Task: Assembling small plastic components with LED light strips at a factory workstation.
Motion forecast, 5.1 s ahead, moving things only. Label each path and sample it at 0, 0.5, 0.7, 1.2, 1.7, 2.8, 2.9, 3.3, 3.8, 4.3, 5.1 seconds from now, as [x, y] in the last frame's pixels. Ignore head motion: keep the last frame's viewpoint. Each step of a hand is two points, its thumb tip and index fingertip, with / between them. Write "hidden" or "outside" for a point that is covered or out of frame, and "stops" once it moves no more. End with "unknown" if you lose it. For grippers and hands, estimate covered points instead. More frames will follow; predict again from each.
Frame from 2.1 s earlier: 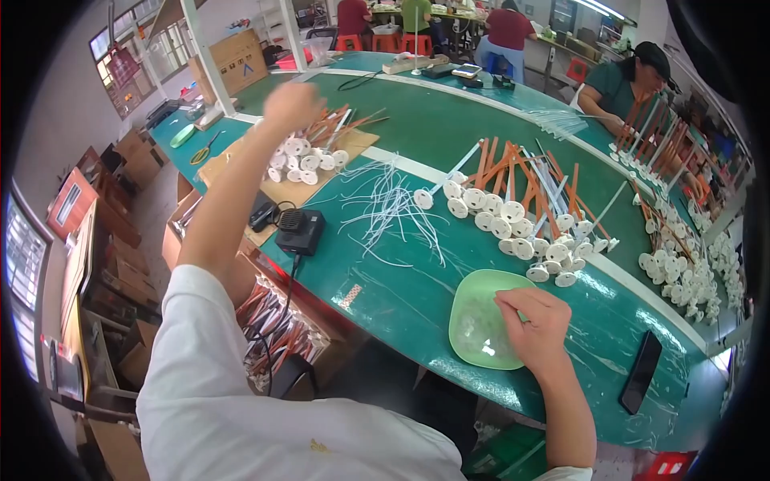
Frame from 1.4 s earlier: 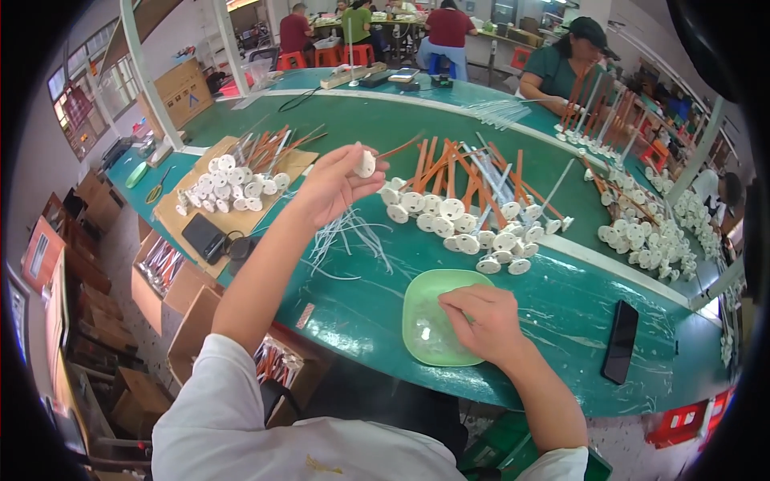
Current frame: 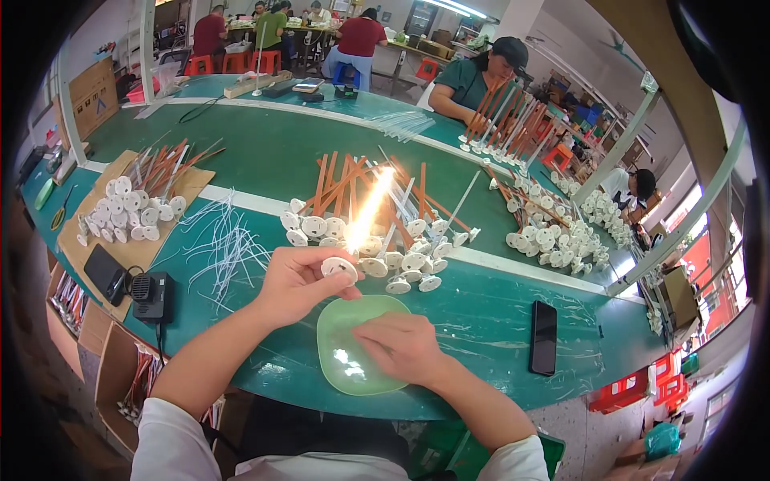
LED strip with white round base: [362, 226] [365, 208] [362, 207] [371, 209] [339, 250] [289, 193] [270, 168] [96, 128] hidden hidden hidden
LED strip with white round base: hidden hidden hidden hidden hidden hidden hidden hidden hidden [329, 186] [375, 219]
left hand: [349, 271]/[358, 266] [366, 299]/[372, 280] [369, 313]/[375, 286] [365, 308]/[369, 287] [369, 306]/[391, 275] [335, 242]/[332, 211] [314, 210]/[310, 185] [118, 153]/[112, 158] [187, 158]/[189, 145] [328, 226]/[330, 210] [366, 310]/[366, 298]
right hand: [365, 340]/[361, 335] [383, 319]/[384, 310] [388, 313]/[385, 309] [384, 316]/[383, 309] [406, 304]/[407, 300] [400, 309]/[400, 291] [401, 310]/[401, 292] [384, 320]/[384, 310] [374, 328]/[375, 316] [380, 321]/[383, 310] [394, 310]/[394, 301]

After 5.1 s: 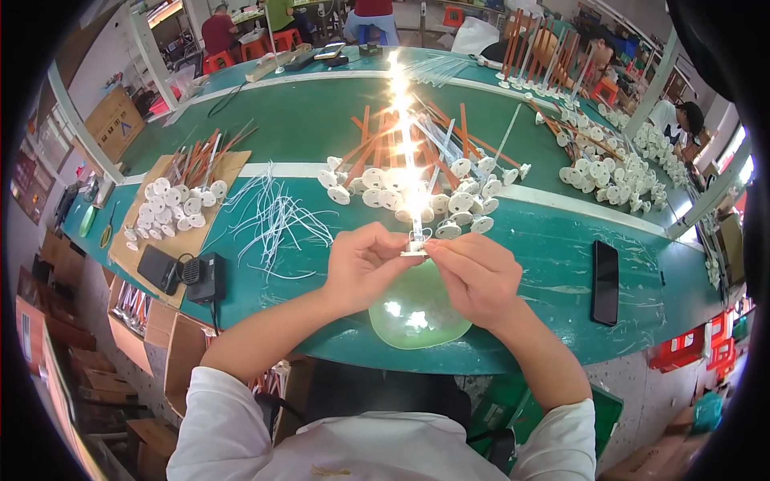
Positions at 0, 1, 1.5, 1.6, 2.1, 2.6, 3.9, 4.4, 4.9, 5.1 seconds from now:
LED strip with white round base: [408, 162] [436, 161] [369, 146] [334, 154] [360, 173] [340, 178] [345, 214] [348, 214] [347, 212] [327, 203]
left hand: [413, 259]/[411, 247] [419, 279]/[434, 225] [392, 227]/[405, 190] [385, 217]/[399, 187] [401, 228]/[416, 216] [398, 231]/[411, 203] [418, 267]/[414, 226] [409, 253]/[406, 223] [403, 245]/[405, 221] [410, 242]/[403, 213]
right hand: [441, 256]/[438, 246] [430, 280]/[436, 250] [433, 278]/[436, 256] [421, 303]/[415, 279] [421, 301]/[420, 294] [434, 267]/[434, 256] [434, 265]/[433, 257] [431, 259]/[430, 250] [432, 255]/[432, 250] [430, 245]/[429, 238]

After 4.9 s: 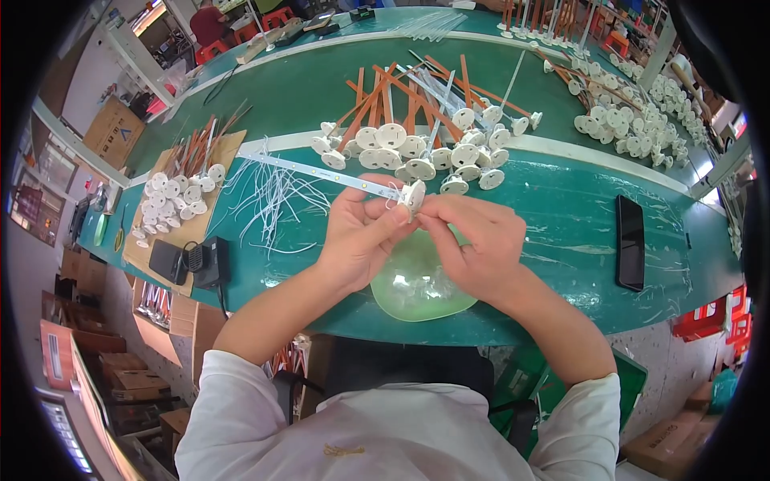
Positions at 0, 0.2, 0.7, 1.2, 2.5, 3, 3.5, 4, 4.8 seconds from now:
LED strip with white round base: [332, 177] [312, 171] hidden hidden hidden hidden hidden hidden hidden
LED strip with white round base: hidden hidden hidden hidden [411, 114] [483, 172] [407, 172] [407, 183] [399, 101]
left hand: [397, 206]/[398, 181] [405, 203]/[397, 172] [140, 149]/[137, 160] [172, 131]/[166, 131] [404, 208]/[439, 200] [364, 236]/[396, 250] [286, 246]/[317, 253] [291, 243]/[319, 248] [421, 220]/[447, 177]
right hand: [430, 216]/[428, 210] [427, 204]/[425, 196] [424, 226]/[422, 214] [421, 238]/[420, 228] [440, 223]/[434, 203] [515, 139]/[503, 147] [597, 117]/[592, 111] [551, 114]/[546, 118] [449, 223]/[450, 206]

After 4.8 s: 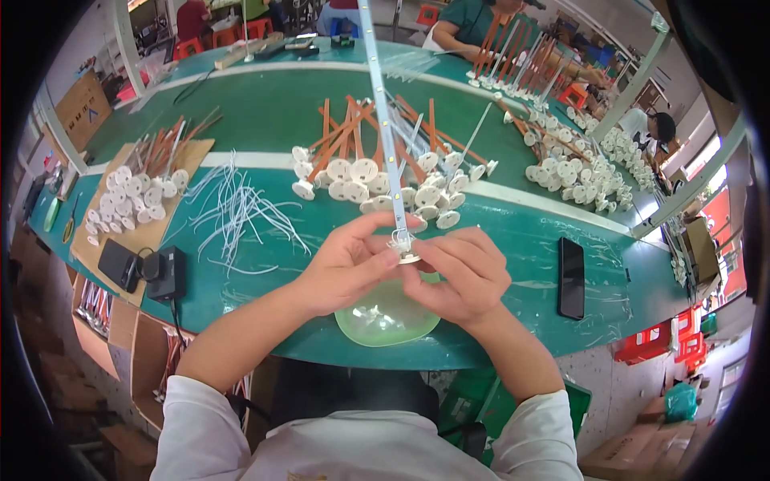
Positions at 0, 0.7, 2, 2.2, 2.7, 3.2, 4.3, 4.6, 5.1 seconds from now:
LED strip with white round base: [387, 142] [372, 160] [339, 166] [324, 199] [330, 199] [326, 209] [322, 219] [324, 220] [314, 210]
left hand: [395, 254]/[419, 217] [374, 216]/[396, 200] [364, 204]/[383, 185] [376, 227]/[398, 203] [377, 231]/[398, 211] [373, 234]/[393, 211] [381, 255]/[389, 215] [376, 252]/[388, 215] [368, 234]/[379, 200]
right hand: [416, 257]/[422, 242] [432, 227]/[430, 219] [398, 254]/[400, 245] [404, 248]/[407, 243] [399, 256]/[396, 248] [398, 255]/[401, 249] [402, 259]/[402, 254] [410, 250]/[409, 240] [478, 182]/[476, 179]

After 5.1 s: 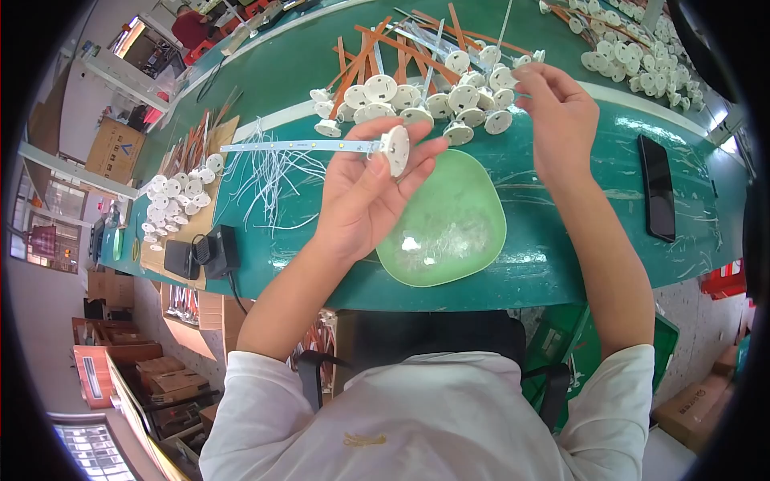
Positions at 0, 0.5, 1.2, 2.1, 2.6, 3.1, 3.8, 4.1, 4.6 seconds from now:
LED strip with white round base: [315, 146] [258, 133] [162, 128] hidden hidden hidden hidden hidden hidden
LED strip with white round base: hidden hidden hidden hidden [323, 62] [362, 10] [393, 55] [386, 70] [340, 66]
left hand: [382, 155]/[394, 114] [370, 157]/[355, 123] [206, 122]/[208, 114] [208, 110]/[204, 115] [317, 85]/[299, 81] [339, 78]/[376, 86] [420, 168]/[453, 159] [419, 165]/[446, 150] [366, 110]/[402, 107]
right hand: [520, 70]/[518, 67] [532, 76]/[517, 65] [520, 90]/[505, 74] [551, 68]/[556, 93] [540, 71]/[537, 93] [531, 81]/[533, 67] [444, 173]/[431, 156] [443, 168]/[433, 151] [438, 252]/[424, 230]

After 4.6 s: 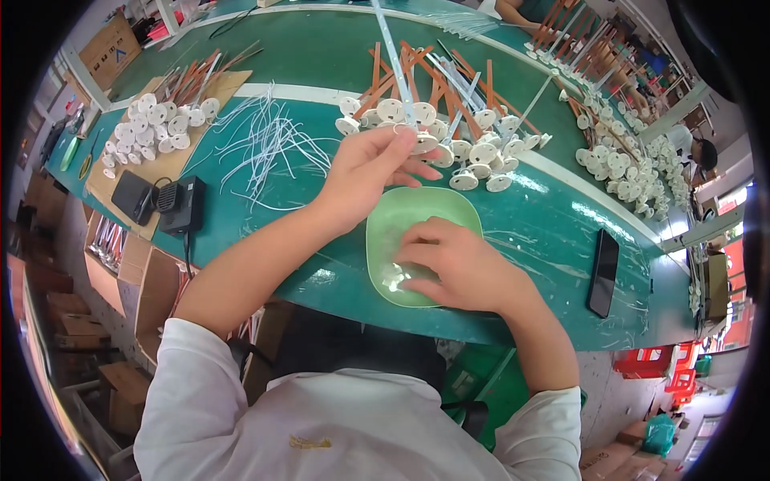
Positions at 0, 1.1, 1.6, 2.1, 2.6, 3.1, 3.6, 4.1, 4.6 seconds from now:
LED strip with white round base: [401, 78] [410, 103] [369, 131] [352, 142] [365, 140] [361, 149] [389, 138] [385, 152] [271, 10]
left hand: [409, 130]/[432, 139] [412, 146]/[444, 152] [433, 185]/[447, 155] [432, 199]/[435, 154] [425, 188]/[434, 150] [428, 202]/[436, 161] [417, 199]/[436, 170] [429, 194]/[441, 174] [340, 86]/[339, 80]
right hand: [416, 277]/[410, 254] [461, 199]/[449, 188] [461, 199]/[461, 187] [454, 212]/[449, 195] [458, 206]/[464, 202] [458, 224]/[461, 204] [452, 226]/[454, 212] [456, 213]/[463, 198] [460, 208]/[466, 191]

